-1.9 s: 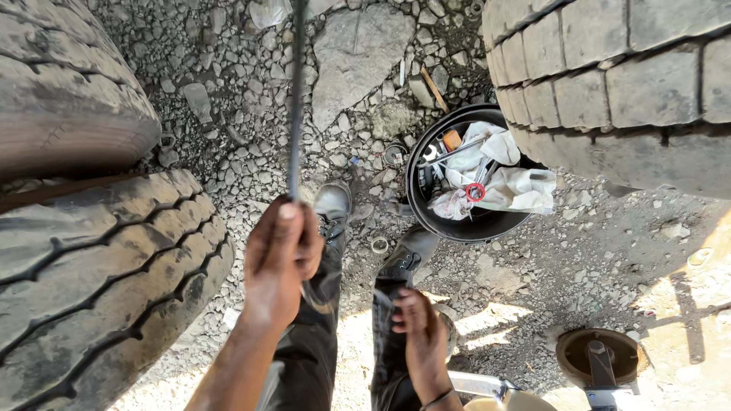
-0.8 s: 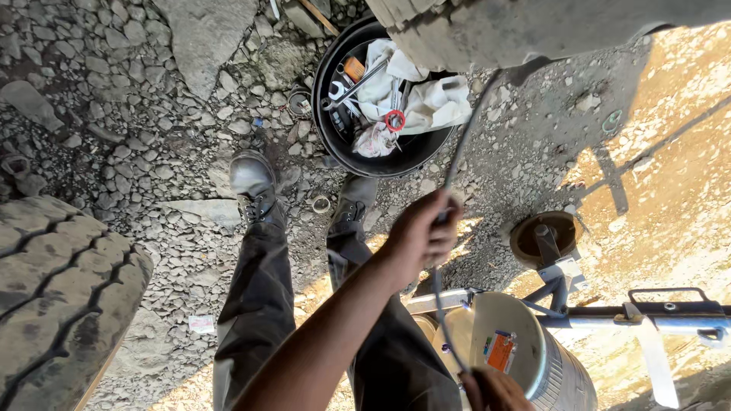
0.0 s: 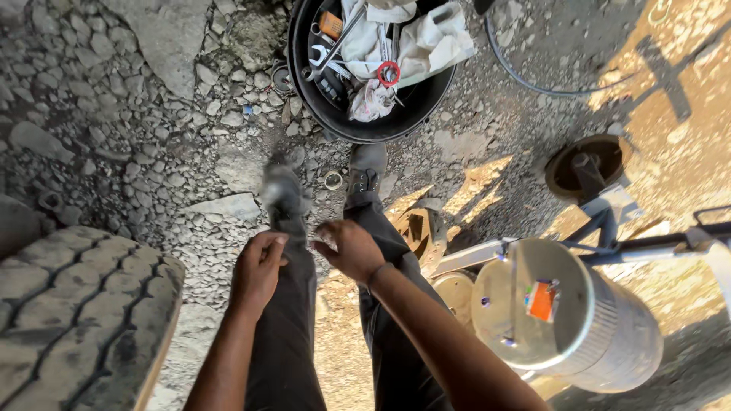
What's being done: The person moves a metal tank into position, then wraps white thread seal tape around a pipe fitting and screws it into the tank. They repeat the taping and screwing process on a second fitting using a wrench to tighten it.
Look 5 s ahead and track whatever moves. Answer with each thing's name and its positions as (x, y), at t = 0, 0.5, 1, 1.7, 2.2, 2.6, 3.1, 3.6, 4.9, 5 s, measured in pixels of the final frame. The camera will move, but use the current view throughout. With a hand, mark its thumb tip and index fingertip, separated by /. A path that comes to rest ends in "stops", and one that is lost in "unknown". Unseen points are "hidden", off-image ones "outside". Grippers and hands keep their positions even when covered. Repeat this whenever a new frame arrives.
black cylindrical tank with metal top: (565, 314) (565, 314) (565, 314) (565, 314) (590, 135) (608, 140) (595, 136) (582, 195) (39, 147) outside
left hand: (281, 241)/(285, 239) (269, 199)/(283, 201) (286, 204)/(293, 204) (468, 170)/(452, 158) (522, 185)/(484, 169) (540, 194)/(493, 178) (520, 163)/(484, 167) (490, 205)/(463, 220) (254, 230)/(241, 221) (251, 239)/(256, 230)
right hand: (310, 246)/(315, 237) (378, 209)/(381, 202) (384, 253)/(379, 249) (650, 220)/(642, 218) (661, 151)/(639, 166) (681, 172)/(664, 176) (665, 175)/(656, 180) (642, 202)/(642, 213) (132, 64)/(132, 74) (142, 102)/(139, 114)

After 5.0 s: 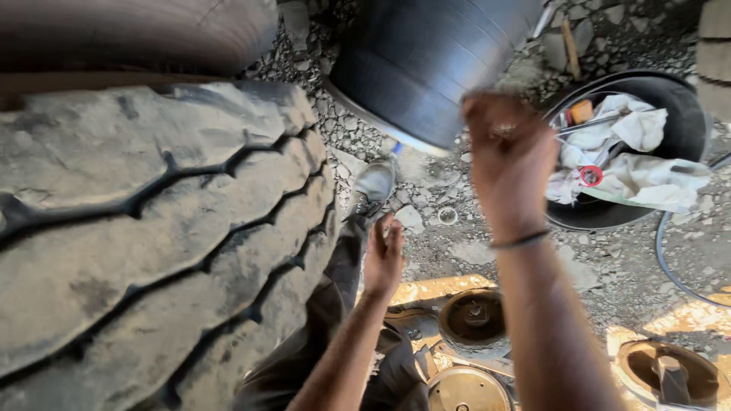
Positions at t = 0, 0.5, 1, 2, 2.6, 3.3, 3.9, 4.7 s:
black cylindrical tank with metal top: (471, 392) (471, 392) (471, 392) (471, 392) (658, 334) (668, 379) (686, 392) (529, 169)
left hand: (395, 226)/(390, 217) (427, 221)/(419, 219) (451, 207)/(442, 213) (558, 336)/(539, 338) (599, 333)/(570, 325) (591, 324)/(565, 314) (681, 354)/(650, 317) (516, 102)/(480, 112)
right hand: (477, 98)/(463, 104) (473, 277)/(475, 277) (524, 328)/(515, 323) outside (678, 379)/(663, 379) outside outside (609, 228)/(596, 220)

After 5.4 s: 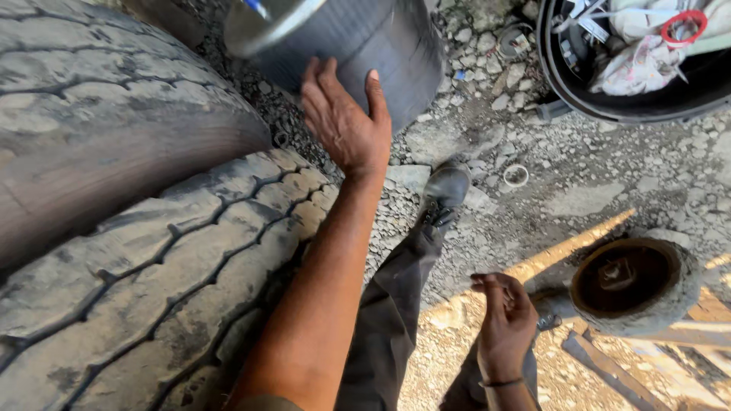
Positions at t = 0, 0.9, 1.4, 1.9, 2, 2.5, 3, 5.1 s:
black cylindrical tank with metal top: (343, 55) (361, 67) (335, 76) (339, 62) (339, 62) (325, 44) (355, 26) outside
left hand: (373, 72)/(328, 59) (474, 110)/(410, 74) (451, 97)/(388, 63) (433, 92)/(388, 47) (433, 92)/(388, 49) (423, 85)/(373, 40) (434, 91)/(393, 40) outside
right hand: (493, 281)/(485, 280) (529, 283)/(520, 284) (544, 185)/(534, 194) (460, 69)/(456, 81) (465, 94)/(462, 101) (427, 43)/(439, 48) outside (448, 115)/(443, 117)

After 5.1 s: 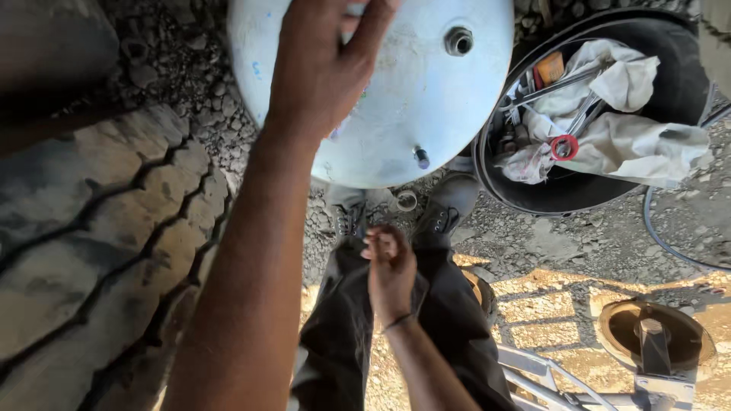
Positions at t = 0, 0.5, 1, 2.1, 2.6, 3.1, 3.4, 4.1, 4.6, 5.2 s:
black cylindrical tank with metal top: (383, 86) (312, 52) (281, 59) stops
threaded metal pipe fitting: (458, 42) (458, 42) hidden (369, 12) (365, 14) (364, 8) (363, 2) outside hidden hidden
left hand: (361, 1)/outside (368, 28)/outside (367, 2)/outside (373, 18)/outside (386, 25)/outside (403, 1)/outside outside outside (402, 16)/outside unknown
right hand: (376, 232)/(370, 229) (376, 290)/(375, 289) (379, 294)/(378, 291) (378, 290)/(377, 292) (378, 289)/(377, 291) (380, 288)/(380, 291) (381, 284)/(381, 286) (382, 280)/(381, 282) (387, 281)/(387, 281) (461, 223)/(450, 218)

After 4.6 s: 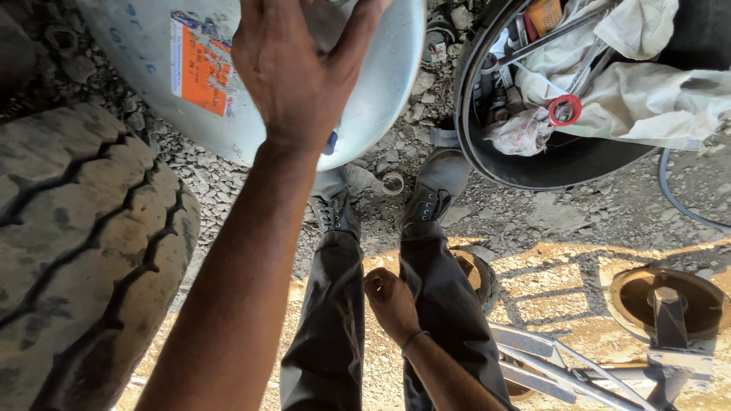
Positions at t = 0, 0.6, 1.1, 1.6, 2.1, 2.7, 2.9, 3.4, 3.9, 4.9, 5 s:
threaded metal pipe fitting: hidden hidden (353, 5) outside outside outside outside outside outside outside outside
right hand: (366, 281)/(366, 282) (439, 220)/(428, 216) (485, 138)/(490, 136) (477, 156)/(476, 151) (468, 157)/(477, 154) (453, 180)/(462, 176) (452, 182)/(461, 175) (441, 189)/(450, 182) (452, 171)/(462, 149) (420, 127)/(424, 114) (427, 128)/(431, 117)

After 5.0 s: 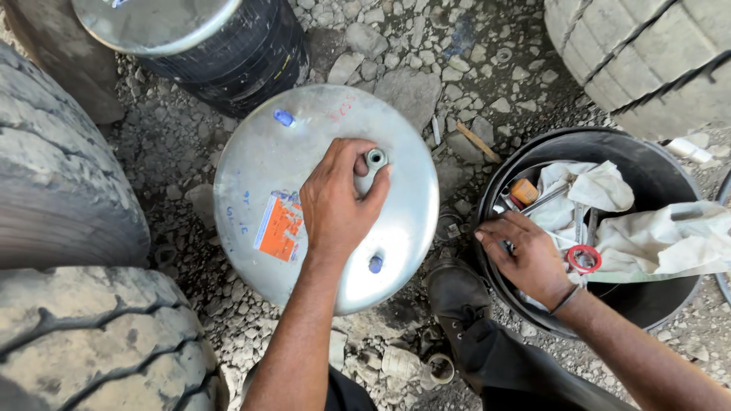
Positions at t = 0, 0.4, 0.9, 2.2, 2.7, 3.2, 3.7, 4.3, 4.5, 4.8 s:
threaded metal pipe fitting: (375, 159) (381, 153) (332, 139) (305, 113) (300, 112) (327, 121) hidden hidden hidden hidden
red spool of white thread seal tape: (584, 259) (584, 259) (584, 259) (584, 259) (562, 205) (596, 192) (598, 194) (594, 200) (595, 199) (601, 198)
left hand: (387, 168)/(373, 149) (404, 167)/(378, 140) (352, 144)/(337, 130) (299, 140)/(303, 135) (309, 135)/(299, 119) (346, 130)/(322, 117) (491, 237)/(507, 214) (495, 234)/(483, 219) (495, 235)/(483, 211) (493, 230)/(486, 203)
right hand: (481, 238)/(482, 230) (475, 241)/(477, 232) (504, 226)/(508, 217) (568, 204)/(587, 185) (548, 217)/(574, 190) (582, 202)/(606, 190) (582, 198)/(608, 189) (581, 202)/(607, 187) (583, 203)/(609, 189) (590, 200)/(614, 188)

